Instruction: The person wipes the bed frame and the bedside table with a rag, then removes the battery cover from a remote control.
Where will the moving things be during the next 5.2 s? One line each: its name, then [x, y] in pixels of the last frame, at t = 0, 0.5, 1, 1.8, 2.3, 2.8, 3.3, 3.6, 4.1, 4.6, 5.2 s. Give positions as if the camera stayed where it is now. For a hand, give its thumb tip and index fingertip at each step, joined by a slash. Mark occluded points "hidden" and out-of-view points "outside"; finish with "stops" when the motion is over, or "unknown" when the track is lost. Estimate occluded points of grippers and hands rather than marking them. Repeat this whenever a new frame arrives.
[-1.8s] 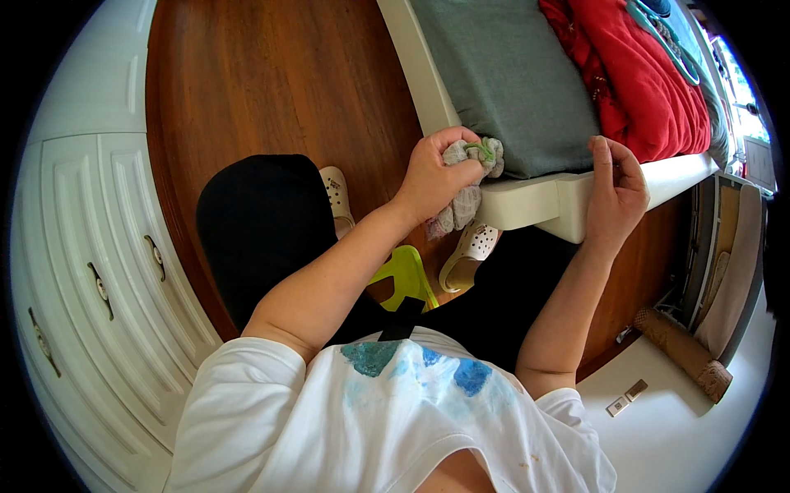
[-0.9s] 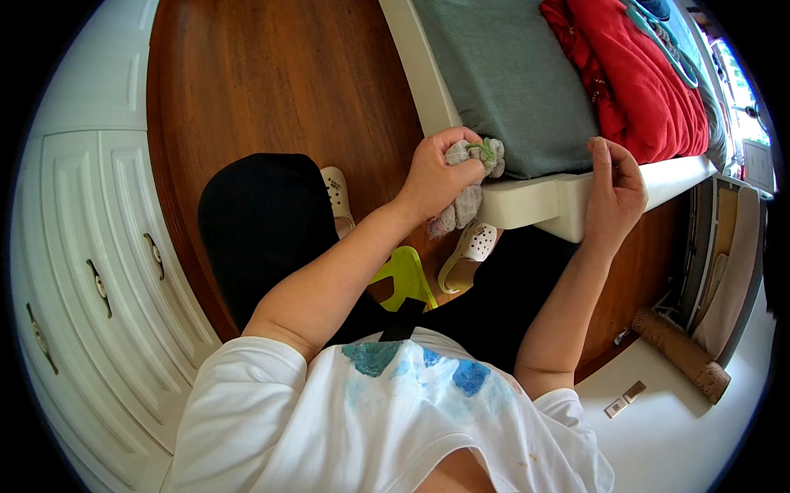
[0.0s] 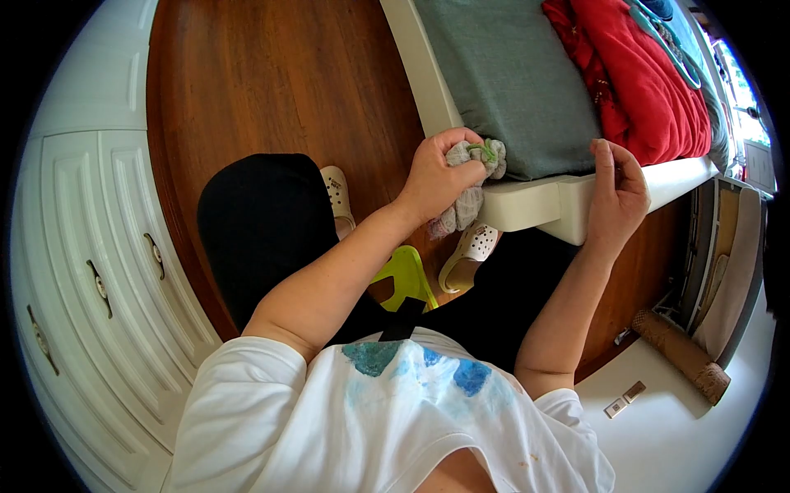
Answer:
grey-green cleaning rag: [469, 179] [474, 174] [477, 158] [422, 230] [494, 183] [454, 207] [437, 165] [440, 180] [453, 175] [419, 66] [396, 5]
left hand: [480, 168]/[483, 157] [479, 162]/[479, 149] [474, 164]/[475, 146] [444, 217]/[451, 198] [542, 247]/[544, 239] [470, 226]/[474, 199] [425, 142]/[412, 131] [429, 164]/[421, 157] [441, 160]/[432, 154] [418, 53]/[409, 57] [407, 3]/[396, 1]
right hand: [600, 145]/[598, 140] [600, 142]/[600, 142] [598, 140]/[599, 142] [596, 139]/[596, 142] [593, 137]/[596, 140] [593, 139]/[594, 139] [593, 138]/[592, 140] [589, 138]/[590, 139] [590, 141]/[590, 145] [592, 146]/[591, 147] [592, 150]/[591, 158]

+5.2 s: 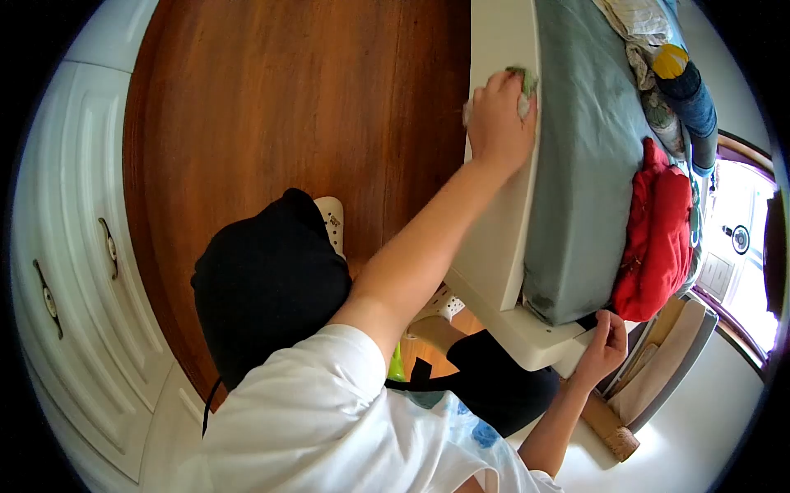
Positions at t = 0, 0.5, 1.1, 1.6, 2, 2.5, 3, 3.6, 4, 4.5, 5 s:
grey-green cleaning rag: [518, 90] [504, 135] [514, 115] [520, 130] [514, 132] [512, 151] [465, 161] [414, 252] [432, 265] [499, 316] [447, 329]
left hand: [535, 100]/[518, 81] [516, 150]/[509, 129] [529, 129]/[521, 109] [539, 162]/[546, 138] [540, 159]/[547, 133] [525, 176]/[523, 152] [483, 174]/[466, 161] [412, 221]/[409, 231] [434, 236]/[423, 240] [521, 294]/[512, 280] [466, 346]/[482, 323]
right hand: [605, 313]/[601, 316] [604, 314]/[599, 319] [604, 315]/[600, 316] [575, 257]/[585, 240] [563, 168]/[580, 173] [564, 164]/[580, 173] [564, 165]/[579, 174] [566, 164]/[577, 171] [567, 165]/[578, 171] [569, 166]/[579, 171] [463, 308]/[454, 281]

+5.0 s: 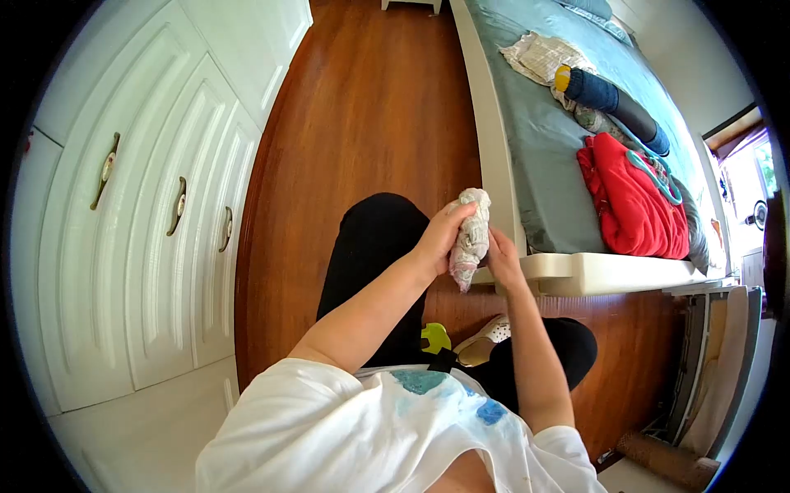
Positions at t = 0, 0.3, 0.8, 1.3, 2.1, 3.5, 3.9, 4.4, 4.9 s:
grey-green cleaning rag: [470, 237] [490, 255] [575, 289] [585, 268] [620, 252] [617, 239] [614, 239] [614, 248] [591, 192]
left hand: [469, 201]/[480, 204] [499, 228]/[510, 232] [531, 263]/[549, 262] [535, 262]/[537, 270] [528, 285]/[524, 284] [414, 253]/[410, 253] [402, 266]/[398, 264] [420, 240]/[421, 241] [248, 242]/[257, 254]
right hand: [481, 234]/[475, 228] [506, 256]/[495, 244] [566, 289]/[587, 273] [576, 283]/[600, 265] [610, 262]/[633, 256] [612, 250]/[633, 239] [611, 250]/[629, 239] [611, 258]/[631, 248] [585, 205]/[595, 186]

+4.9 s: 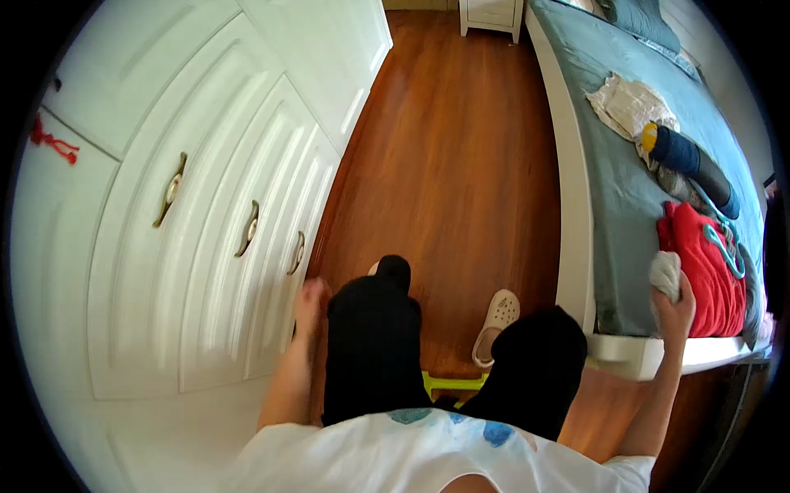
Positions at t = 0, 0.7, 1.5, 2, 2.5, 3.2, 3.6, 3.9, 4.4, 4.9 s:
grey-green cleaning rag: [665, 275] [569, 174] [549, 262] [554, 184] [553, 248] [547, 201] [546, 114] [547, 150] [571, 248] [572, 248]
left hand: [318, 280]/[327, 292] [375, 330]/[377, 338] [330, 293]/[335, 294] [393, 224]/[390, 209] [415, 234]/[421, 211] [401, 197]/[400, 189] [379, 192]/[376, 193] [367, 203]/[366, 200] [389, 236]/[384, 222] [394, 242]/[388, 234]
right hand: [658, 289]/[670, 268] [570, 182]/[575, 163] [555, 263]/[552, 260] [562, 177]/[559, 173] [566, 247]/[555, 239] [552, 189]/[553, 186] [551, 108]/[549, 106] [553, 142]/[553, 140] [561, 265]/[563, 262] [554, 327]/[560, 321]

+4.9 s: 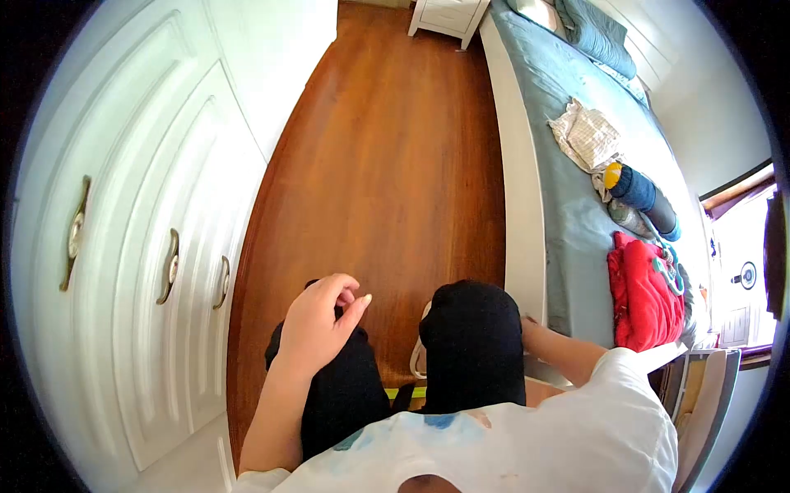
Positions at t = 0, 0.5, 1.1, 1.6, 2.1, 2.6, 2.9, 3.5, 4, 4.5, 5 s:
grey-green cleaning rag: [526, 278] [533, 285] [509, 305] [483, 300] [484, 302] [484, 302] [482, 305] [470, 300] [435, 243] [433, 221] [403, 221]
left hand: [363, 300]/[353, 289] [378, 300]/[363, 295] [440, 288]/[429, 282] [431, 280]/[422, 274] [410, 274]/[397, 271] [309, 301]/[318, 302] [299, 319]/[313, 317] [292, 364]/[266, 343] [282, 344]/[268, 337] [284, 322]/[283, 316] [307, 280]/[300, 283]
right hand: [503, 348]/[507, 341] [534, 295]/[532, 277] [526, 296]/[498, 282] [487, 297]/[470, 279] [489, 301]/[472, 279] [488, 302]/[471, 280] [487, 303]/[470, 284] [473, 294]/[455, 281] [432, 232]/[423, 229] [435, 205]/[422, 216] [404, 206]/[397, 217]

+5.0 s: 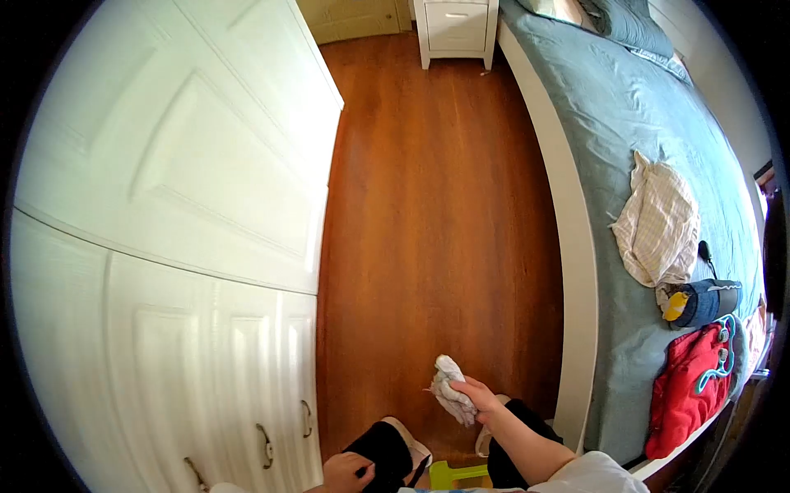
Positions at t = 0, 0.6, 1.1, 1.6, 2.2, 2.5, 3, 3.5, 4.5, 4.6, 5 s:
grey-green cleaning rag: [452, 389] [507, 479] [650, 454] [687, 396] [725, 255] [692, 288] [628, 96] outside outside outside outside
left hand: [375, 465]/[370, 467] outside outside outside [294, 327]/[292, 349] [290, 250]/[292, 268] [317, 175]/[309, 186] outside outside [465, 16]/[463, 16] [485, 22]/[482, 21]
right hand: [451, 382]/[447, 378] [517, 467]/[495, 468] [674, 427]/[648, 432] [707, 370]/[690, 366] [733, 223]/[708, 226] [692, 263]/[672, 264] [628, 78]/[611, 84] outside outside outside outside

